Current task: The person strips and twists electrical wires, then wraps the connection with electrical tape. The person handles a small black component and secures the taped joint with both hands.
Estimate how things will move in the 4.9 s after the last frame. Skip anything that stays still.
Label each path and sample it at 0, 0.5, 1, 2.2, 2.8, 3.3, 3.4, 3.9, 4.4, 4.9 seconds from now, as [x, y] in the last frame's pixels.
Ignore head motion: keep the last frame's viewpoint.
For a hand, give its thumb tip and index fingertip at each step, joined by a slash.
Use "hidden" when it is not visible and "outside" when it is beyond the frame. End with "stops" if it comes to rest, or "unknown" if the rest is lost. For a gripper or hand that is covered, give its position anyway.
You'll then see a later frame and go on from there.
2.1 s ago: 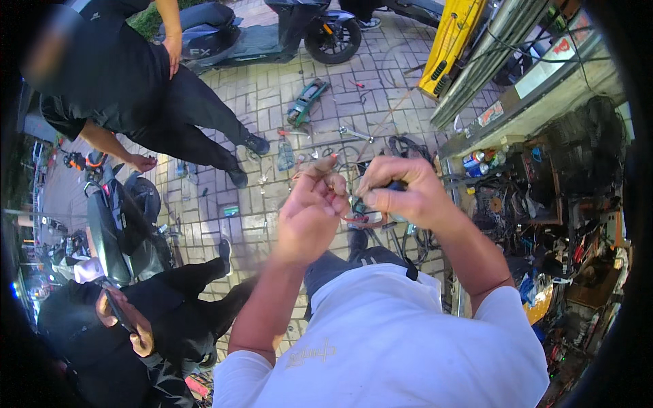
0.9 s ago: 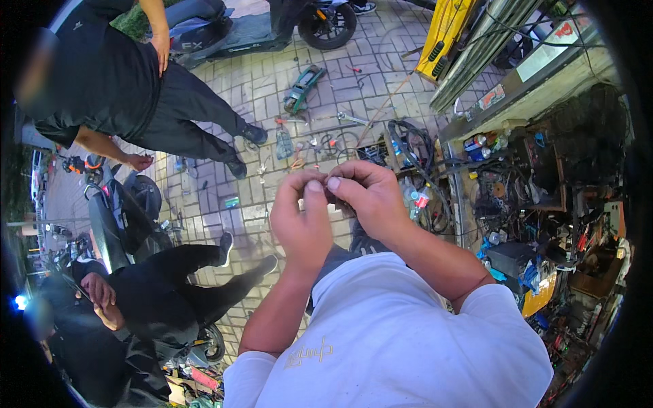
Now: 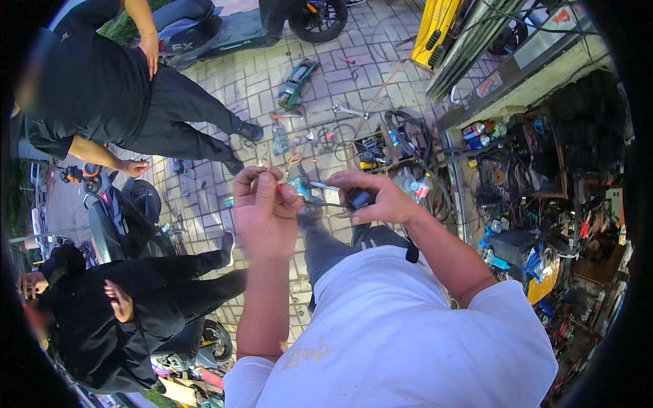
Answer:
black electrical tape roll: [358, 198] [385, 192] hidden [350, 201] [355, 203] [355, 200] [353, 199] [354, 191] [354, 181] [350, 215]
red and black wire lead: [311, 199] [311, 217] [276, 235] [323, 209] [319, 202] [324, 201] [324, 201] [330, 199] [322, 192] [327, 200]
left hand: [264, 175]/[261, 170] [239, 186]/[236, 173] [129, 243]/[145, 213] [314, 214]/[303, 192] [302, 206]/[297, 190] [317, 204]/[310, 187] [319, 203]/[315, 185] [322, 204]/[322, 193] [315, 195]/[312, 191] [318, 210]/[320, 204]
right hand: [354, 222]/[334, 185] [398, 163]/[382, 174] [341, 209]/[334, 188] [330, 206]/[334, 197] [341, 207]/[332, 191] [336, 198]/[327, 195] [336, 199]/[328, 195] [338, 194]/[331, 189] [331, 184]/[329, 182] [330, 189]/[326, 198]

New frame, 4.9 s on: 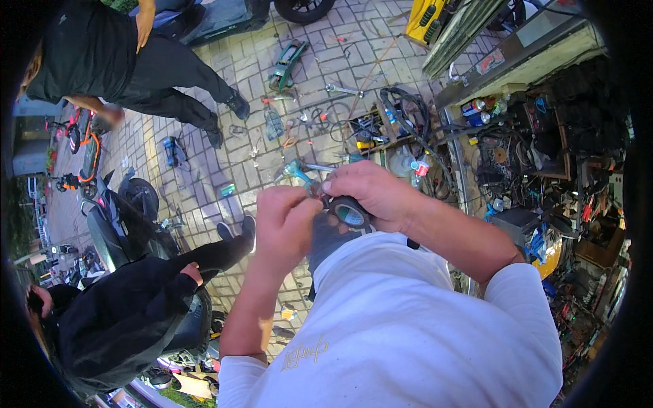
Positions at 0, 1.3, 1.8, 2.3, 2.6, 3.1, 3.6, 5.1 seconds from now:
black electrical tape roll: [349, 213] [351, 189] [350, 222] hidden hidden hidden [361, 202] [352, 195]
red and black wire lead: [322, 198] [328, 185] [321, 197] [325, 200] [331, 198] [340, 201] [339, 204] [330, 197]
left hand: [314, 208]/[316, 203] [320, 194]/[328, 190] [308, 193]/[317, 191] [322, 204]/[330, 203] [329, 206]/[336, 203] [336, 206]/[341, 194] [328, 194]/[332, 196] [322, 192]/[326, 192]
right hand: [325, 186]/[321, 196] [335, 195]/[334, 185] [338, 231]/[339, 223] [341, 208]/[337, 195] [346, 207]/[342, 194] [354, 213]/[350, 203] [345, 206]/[348, 200] [340, 204]/[339, 190]

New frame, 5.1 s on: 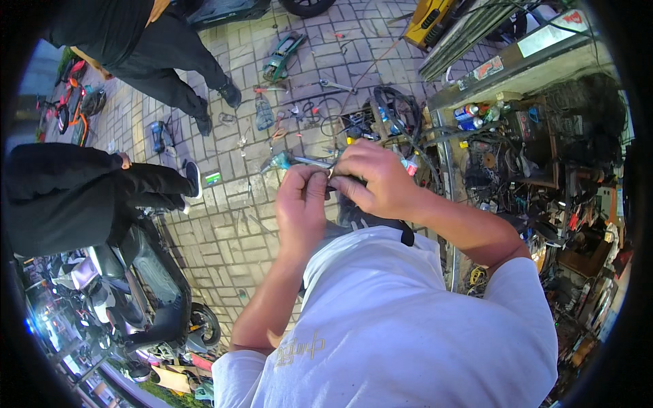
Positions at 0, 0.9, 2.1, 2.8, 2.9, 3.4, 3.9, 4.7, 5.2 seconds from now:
black electrical tape roll: [353, 181] [367, 180] [377, 160] [367, 159] hidden hidden hidden hidden [369, 171]
left hand: [321, 176]/[325, 177] [320, 177]/[327, 173] [325, 179]/[329, 168] [330, 177]/[336, 172] [331, 177]/[335, 169] [330, 188]/[331, 176] [328, 186]/[332, 178] [325, 182]/[329, 171] [334, 186]/[334, 174]
right hand: [340, 189]/[340, 175] [346, 188]/[340, 166] [354, 169]/[355, 158] [352, 183]/[347, 172] [348, 182]/[348, 171] [343, 183]/[346, 189] [351, 188]/[343, 178] [356, 187]/[346, 175] [348, 192]/[350, 186]

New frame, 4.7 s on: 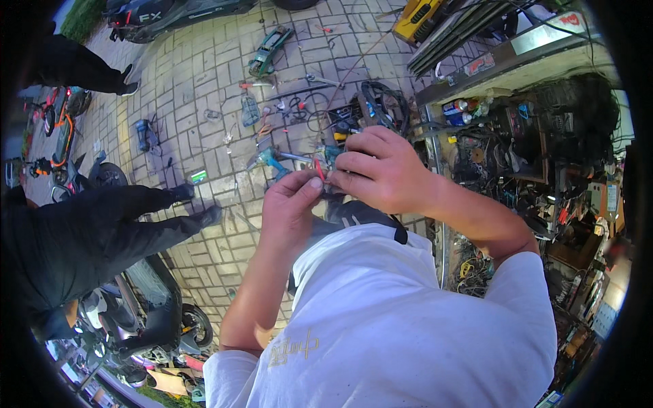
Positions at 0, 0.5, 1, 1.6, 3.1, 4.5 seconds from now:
black electrical tape roll: hidden [362, 171] [361, 189] [359, 210] [392, 203] hidden
red and black wire lead: [323, 178] [330, 176] [331, 172] [334, 178] [344, 186] [333, 185]
left hand: [317, 182]/[321, 170] [327, 187]/[326, 173] [325, 186]/[329, 171] [318, 180]/[325, 181] [363, 218]/[368, 197] [330, 203]/[323, 194]
right hand: [350, 187]/[340, 176] [341, 192]/[343, 186] [349, 185]/[340, 177] [344, 225]/[342, 214] [382, 239]/[386, 176] [339, 196]/[333, 193]

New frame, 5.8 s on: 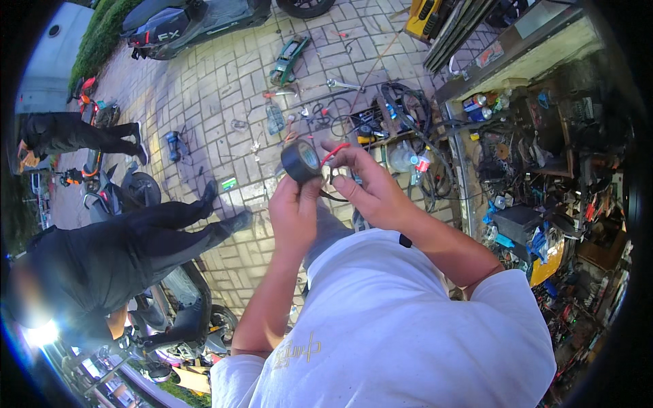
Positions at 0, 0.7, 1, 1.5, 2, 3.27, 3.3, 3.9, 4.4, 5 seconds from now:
black electrical tape roll: [301, 161] [342, 155] [304, 148] [342, 165] [332, 157] [325, 163] [325, 162] [313, 166] [292, 148] [302, 151]
red and black wire lead: [330, 173] [336, 179] [332, 162] [336, 140] [319, 144] [316, 179] [316, 179] [313, 190] [319, 166] [315, 151]
left hand: [319, 178]/[316, 177] [324, 177]/[317, 165] [310, 158]/[310, 172] [322, 170]/[316, 155] [330, 183]/[309, 147] [343, 185]/[307, 139] [343, 183]/[306, 139] [291, 141]/[294, 146] [307, 156]/[301, 156] [288, 139]/[303, 150]
right hand: [335, 181]/[326, 161] [352, 141]/[335, 145] [337, 167]/[328, 149] [335, 156]/[335, 159] [331, 144]/[318, 145] [326, 140]/[327, 139] [325, 139]/[328, 138] [313, 141]/[316, 132] [321, 140]/[323, 141] [312, 172]/[318, 154]

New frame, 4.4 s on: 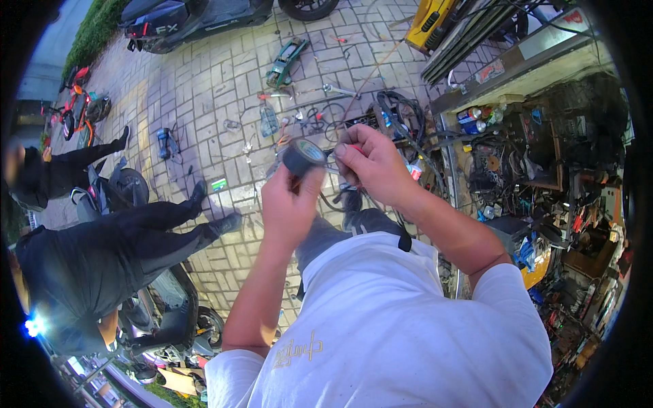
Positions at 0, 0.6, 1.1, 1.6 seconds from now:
black electrical tape roll: [304, 158] [315, 163] [327, 164] [316, 173]
red and black wire lead: [332, 178] [327, 163] [342, 188] [326, 171]
left hand: [320, 168]/[312, 166] [302, 149]/[315, 161] [333, 184]/[321, 180] [304, 163]/[309, 181]
right hand: [335, 152]/[336, 152] [324, 184]/[330, 166] [337, 156]/[335, 161] [329, 179]/[327, 162]

